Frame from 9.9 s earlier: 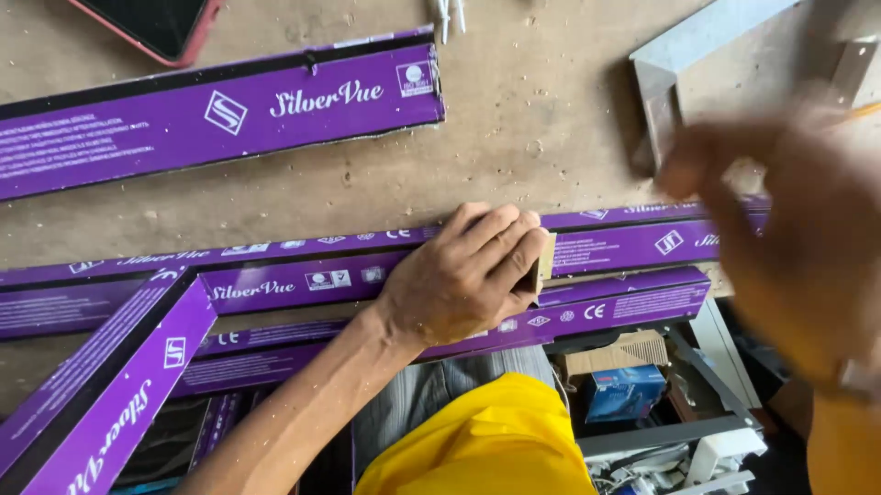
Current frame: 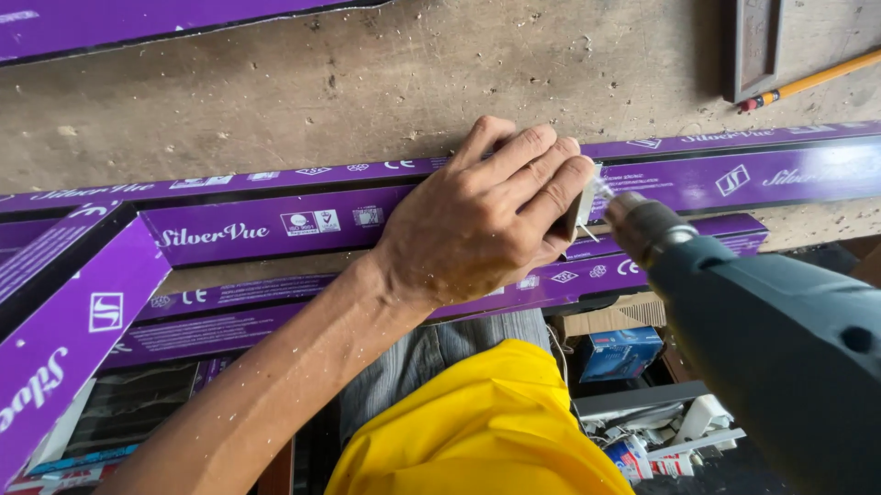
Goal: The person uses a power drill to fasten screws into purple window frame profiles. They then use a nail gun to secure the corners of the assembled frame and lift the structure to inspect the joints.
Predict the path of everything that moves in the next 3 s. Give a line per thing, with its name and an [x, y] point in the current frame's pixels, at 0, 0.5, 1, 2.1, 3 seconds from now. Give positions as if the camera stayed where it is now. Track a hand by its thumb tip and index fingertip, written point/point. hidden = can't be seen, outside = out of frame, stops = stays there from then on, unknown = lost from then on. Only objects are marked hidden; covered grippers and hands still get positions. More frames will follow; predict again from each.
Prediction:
small metal angle bracket: [585, 199] [596, 206] [596, 220] [587, 222] [602, 230]
left hand: [580, 215]/[587, 162] [584, 230]/[599, 166] [577, 235]/[609, 195] [583, 264]/[598, 177] [606, 229]/[650, 184]

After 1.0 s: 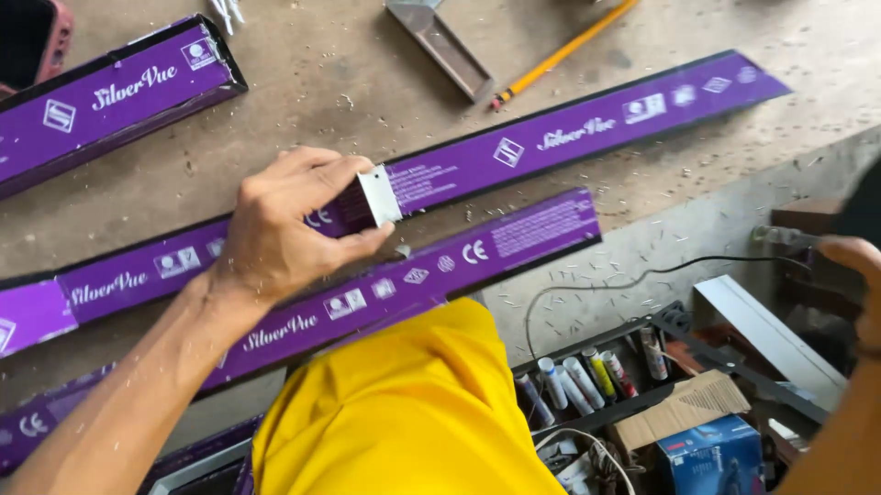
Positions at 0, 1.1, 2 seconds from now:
dark teal power drill: [862, 220] outside outside
small metal angle bracket: [380, 197] [371, 199] [313, 167]
left hand: [382, 220]/[365, 168] [391, 240]/[358, 161] [351, 182]/[331, 125]
right hand: [817, 226]/[819, 241] [453, 203]/[434, 154] [330, 162]/[315, 164]

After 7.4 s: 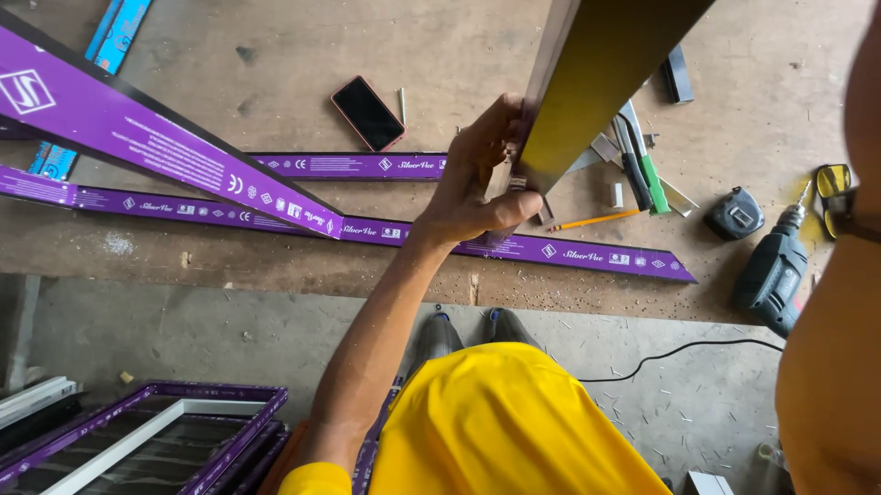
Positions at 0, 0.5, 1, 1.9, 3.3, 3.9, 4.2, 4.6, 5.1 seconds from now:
purple square-ended frame profile: [595, 69] [597, 86] [609, 73] [581, 56] [473, 59] [466, 69] [470, 77] [482, 69] [477, 70]
left hand: [543, 204]/[554, 112] [539, 212]/[548, 118] [482, 265]/[487, 230] [486, 261]/[490, 228] [483, 266]/[479, 239] stops

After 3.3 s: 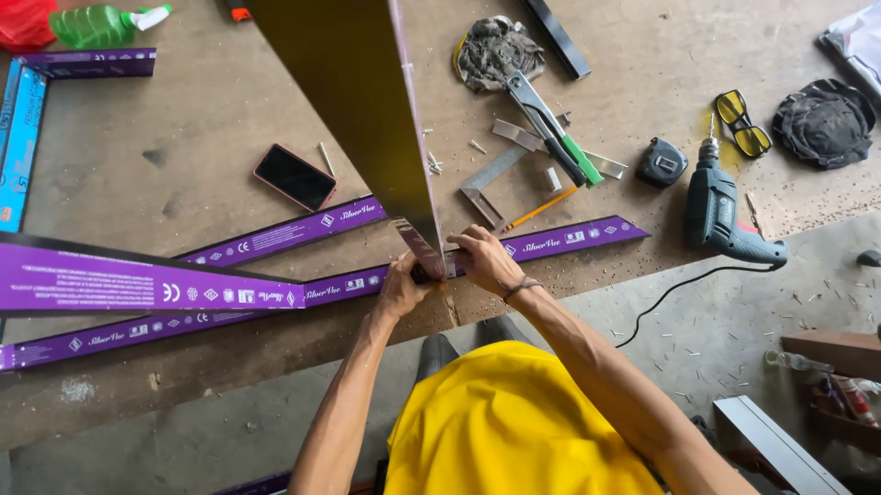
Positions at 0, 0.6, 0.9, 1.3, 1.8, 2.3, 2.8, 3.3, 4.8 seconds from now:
green-handled rivet gun: [551, 128] [551, 128] [551, 128] [551, 128] [545, 123] [602, 109] [814, 217] [759, 228] [388, 225]
purple square-ended frame profile: [365, 103] [364, 116] [370, 123] [376, 112] [373, 113] [360, 129] [314, 156] [318, 130] [449, 174]
left hand: [444, 287]/[431, 263] [448, 284]/[429, 263] [448, 287]/[430, 264] [446, 286]/[431, 264] [447, 288]/[431, 265] [448, 286]/[433, 270] [449, 285]/[444, 281] [451, 285]/[444, 282] [399, 244]/[397, 239]
right hand: [456, 254]/[449, 240] [453, 274]/[448, 251] [454, 273]/[448, 250] [577, 204]/[581, 185] [544, 167]/[563, 137] [587, 143]/[580, 135] [751, 210]/[741, 209] [702, 225]/[705, 223] [410, 248]/[426, 233]

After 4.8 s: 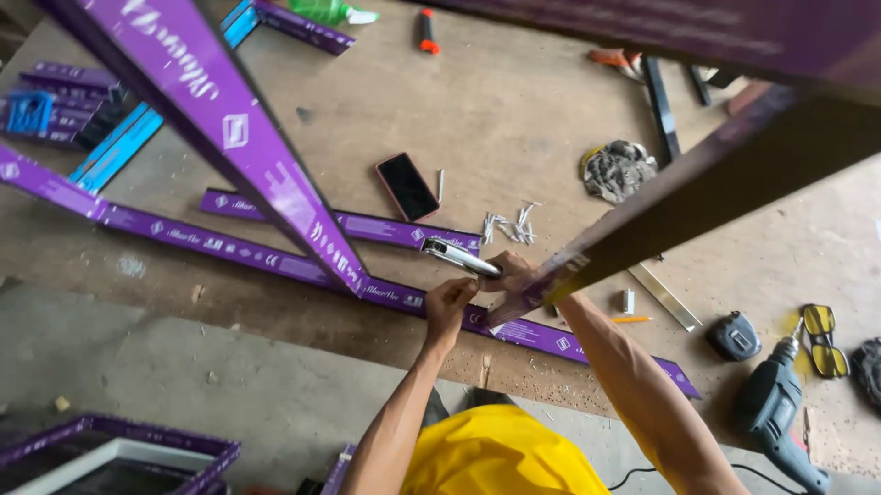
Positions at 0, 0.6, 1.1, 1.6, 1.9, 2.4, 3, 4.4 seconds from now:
green-handled rivet gun: [471, 261] [624, 318] [482, 426] [449, 398] [447, 392] [445, 388] [445, 397] [551, 420]
purple square-ended frame profile: [674, 199] [674, 199] [674, 199] [674, 199] [674, 199] [674, 199] [582, 231] [558, 196]
left hand: [477, 282]/[474, 277] [472, 285]/[475, 290] [477, 304]/[479, 300] [475, 308]/[477, 305] [477, 313]/[478, 309] [475, 306]/[477, 303] [476, 343]/[477, 332] [499, 348]/[498, 315]
right hand: [475, 291]/[494, 285] [613, 311]/[597, 307] [466, 461]/[468, 420] [421, 424]/[432, 389] [420, 422]/[431, 386] [421, 417]/[433, 382] [443, 392]/[420, 405] [535, 403]/[529, 415]

